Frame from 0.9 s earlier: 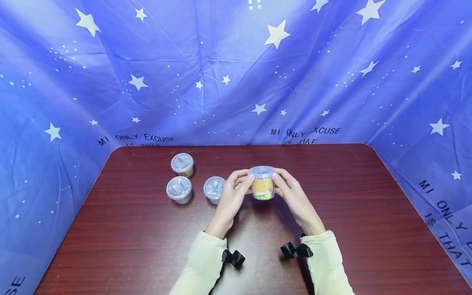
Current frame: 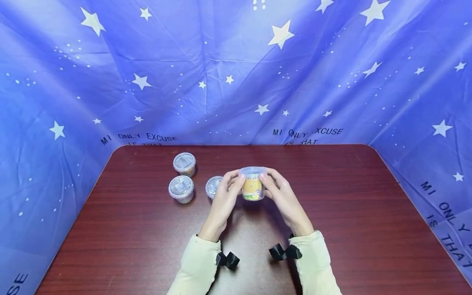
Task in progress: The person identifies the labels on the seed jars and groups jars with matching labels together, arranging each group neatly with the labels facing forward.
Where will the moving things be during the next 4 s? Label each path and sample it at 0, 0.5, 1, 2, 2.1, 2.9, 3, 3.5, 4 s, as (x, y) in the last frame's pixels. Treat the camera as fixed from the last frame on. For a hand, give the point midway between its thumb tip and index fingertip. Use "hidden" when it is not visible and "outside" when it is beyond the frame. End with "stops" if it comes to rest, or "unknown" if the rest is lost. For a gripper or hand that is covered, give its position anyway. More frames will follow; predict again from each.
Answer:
clear seed jar with yellow label: (253, 184) (248, 184) (245, 186) (238, 190) stops
left hand: (246, 174) (243, 174) (244, 175) (238, 179) (237, 179) (237, 178) stops
right hand: (262, 173) (258, 171) (253, 175) (247, 178) stops

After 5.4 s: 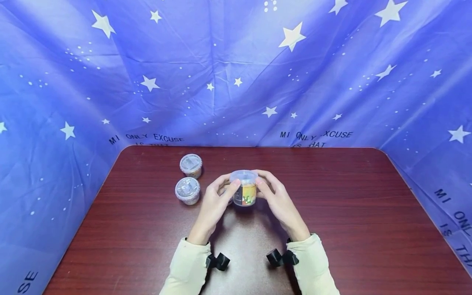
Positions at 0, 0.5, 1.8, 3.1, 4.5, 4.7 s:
clear seed jar with yellow label: (244, 188) (243, 186) (240, 187) (239, 188) (238, 185) (237, 181)
left hand: (242, 179) (238, 177) (239, 178) (239, 178) (235, 175) (234, 172)

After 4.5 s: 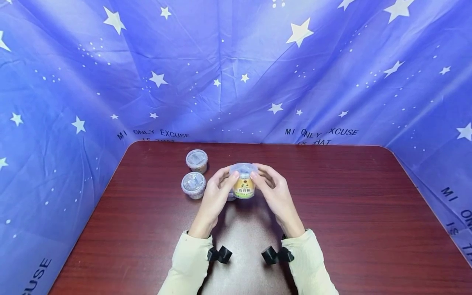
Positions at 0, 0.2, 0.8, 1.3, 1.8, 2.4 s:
clear seed jar with yellow label: (244, 180) (243, 176) (238, 162) (234, 158) (232, 160) (231, 162)
left hand: (241, 171) (240, 168) (232, 154) (229, 152) (228, 155) (226, 158)
right hand: (255, 170) (254, 166) (248, 154) (243, 153) (241, 155) (239, 158)

